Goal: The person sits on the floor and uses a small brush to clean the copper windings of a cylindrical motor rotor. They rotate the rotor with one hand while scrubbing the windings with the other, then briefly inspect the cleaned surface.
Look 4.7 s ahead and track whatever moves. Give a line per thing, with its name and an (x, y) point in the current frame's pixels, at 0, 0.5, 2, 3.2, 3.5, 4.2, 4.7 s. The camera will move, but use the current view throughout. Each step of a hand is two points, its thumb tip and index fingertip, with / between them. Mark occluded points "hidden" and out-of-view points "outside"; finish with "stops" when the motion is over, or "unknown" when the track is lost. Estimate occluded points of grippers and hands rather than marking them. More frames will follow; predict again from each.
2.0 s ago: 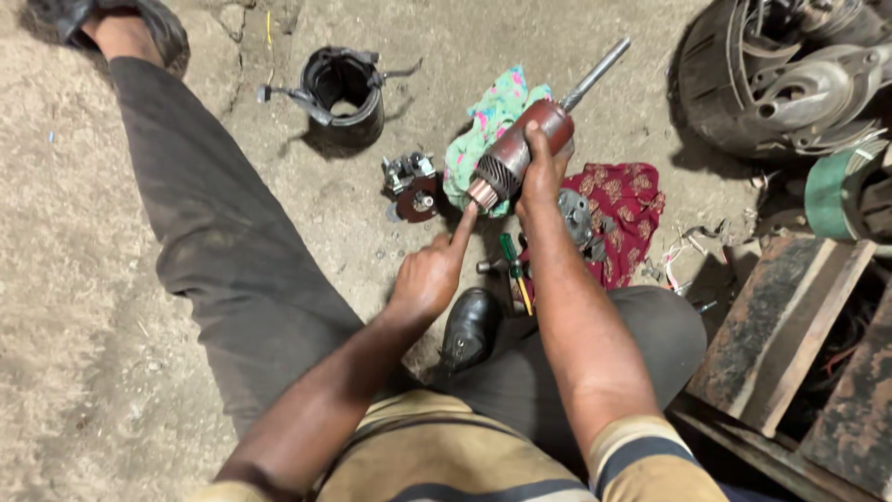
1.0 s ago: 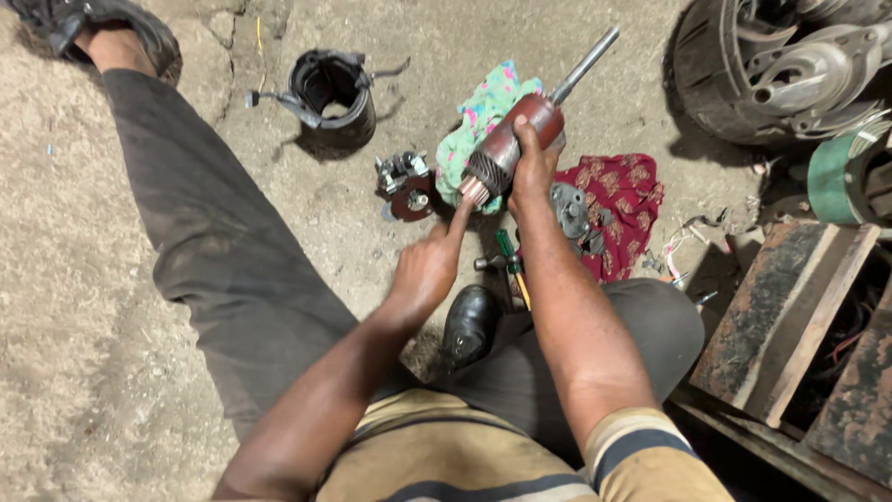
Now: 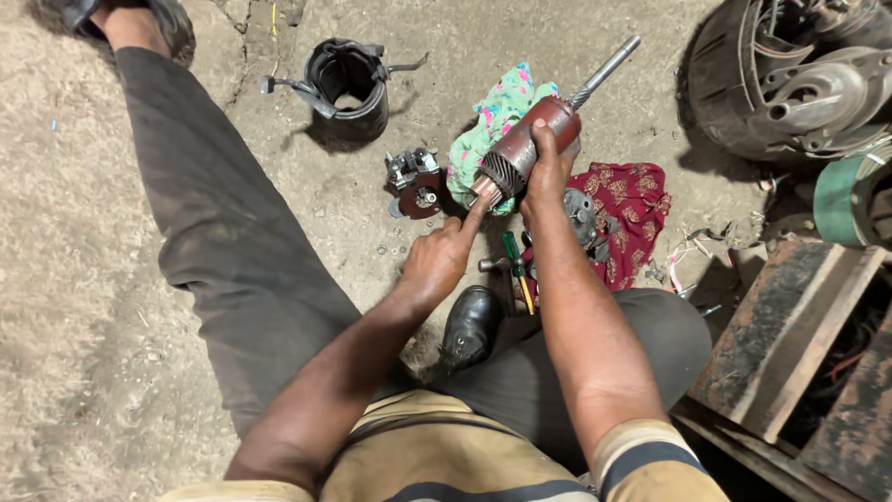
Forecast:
left hand: (446, 253)/(479, 200) (448, 257)/(476, 199) (448, 255)/(476, 202) (456, 244)/(476, 204) (460, 243)/(481, 201) (429, 259)/(451, 211) (449, 256)/(480, 203)

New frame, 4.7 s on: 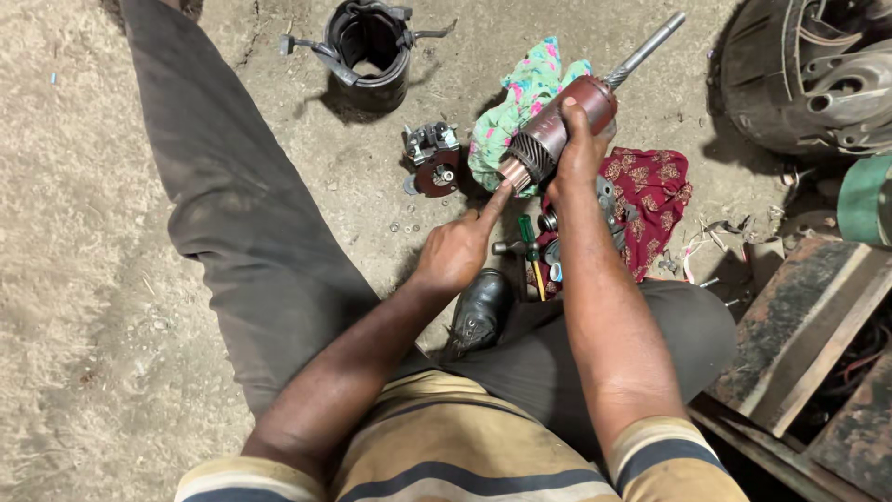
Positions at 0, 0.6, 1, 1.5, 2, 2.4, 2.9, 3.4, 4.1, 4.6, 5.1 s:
left hand: (469, 236)/(507, 181) (480, 228)/(495, 184) (472, 227)/(499, 184) (474, 224)/(504, 172) (467, 232)/(500, 178) (470, 229)/(504, 176) (456, 234)/(483, 186) (466, 230)/(499, 180) stops

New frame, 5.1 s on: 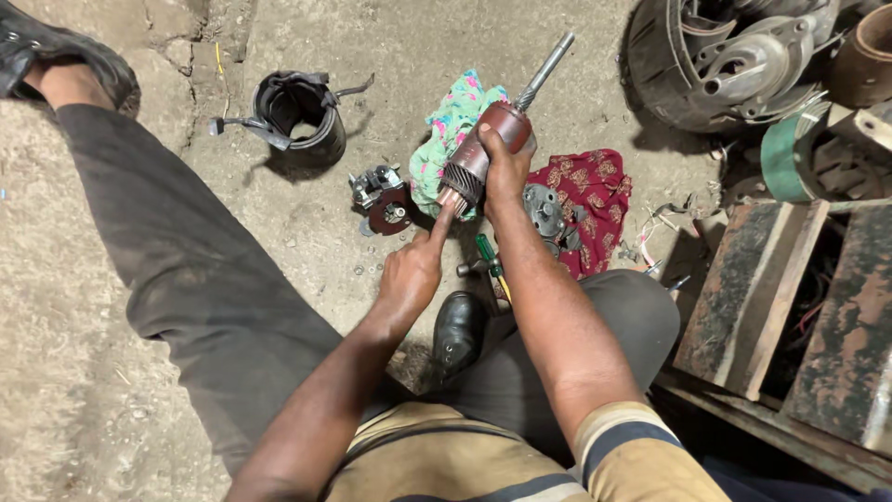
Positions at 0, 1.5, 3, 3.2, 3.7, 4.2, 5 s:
left hand: (423, 264)/(445, 212) (424, 262)/(445, 210) (432, 260)/(443, 217) (433, 262)/(445, 213) (435, 251)/(434, 210) (432, 249)/(446, 196) (428, 252)/(444, 193)

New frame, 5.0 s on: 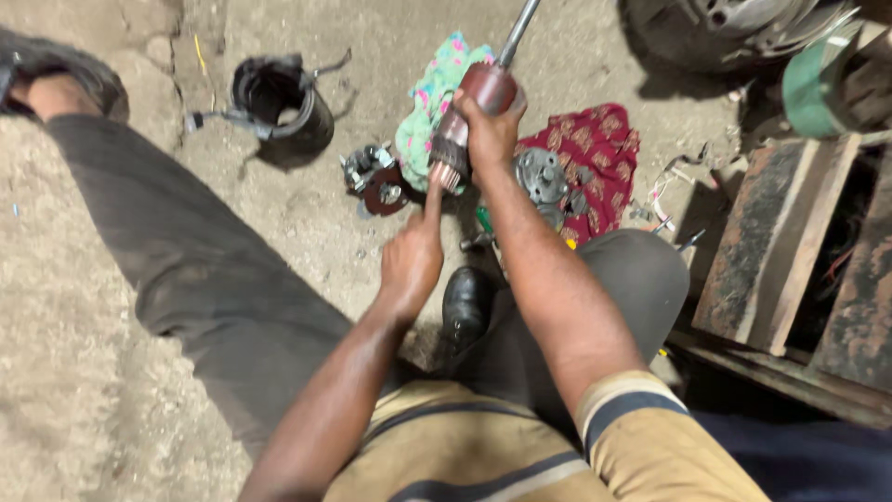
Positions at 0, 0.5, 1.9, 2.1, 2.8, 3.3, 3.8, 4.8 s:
left hand: (423, 233)/(432, 170) (424, 237)/(430, 177) (424, 241)/(429, 179) (424, 238)/(429, 177) (423, 245)/(430, 185) (424, 240)/(432, 183) (417, 251)/(425, 192) (420, 229)/(435, 174)

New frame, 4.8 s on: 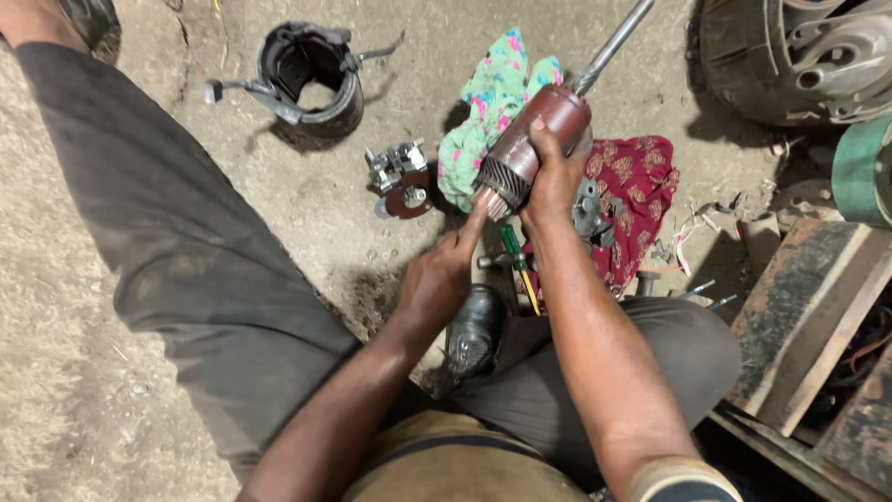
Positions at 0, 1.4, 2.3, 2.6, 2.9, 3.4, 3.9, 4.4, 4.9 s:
left hand: (447, 257)/(476, 203) (449, 269)/(465, 208) (447, 268)/(467, 204) (450, 266)/(468, 203) (447, 266)/(466, 203) (449, 270)/(465, 201) (443, 284)/(457, 215) (443, 277)/(460, 221) (438, 265)/(465, 208)
right hand: (536, 130)/(568, 109) (527, 130)/(561, 106) (527, 127)/(562, 103) (526, 128)/(565, 107) (527, 128)/(565, 107) (525, 122)/(568, 103) (511, 116)/(582, 104) (532, 125)/(575, 110) (534, 122)/(576, 108)

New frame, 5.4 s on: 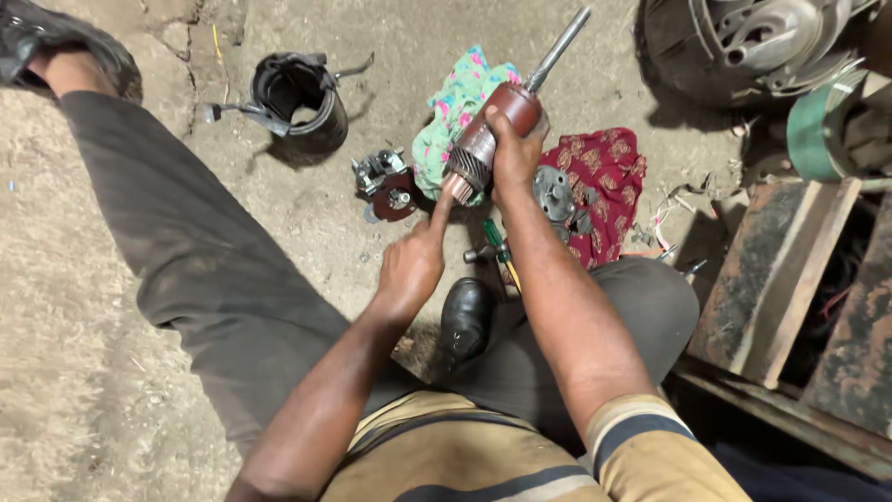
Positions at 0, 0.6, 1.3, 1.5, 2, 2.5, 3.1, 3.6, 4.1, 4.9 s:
left hand: (428, 244)/(442, 184) (428, 243)/(444, 183) (425, 243)/(437, 182) (425, 246)/(441, 184) (431, 242)/(444, 184) (429, 245)/(441, 187) (430, 246)/(443, 187) (427, 254)/(441, 200) (431, 253)/(440, 206) (433, 246)/(448, 187)

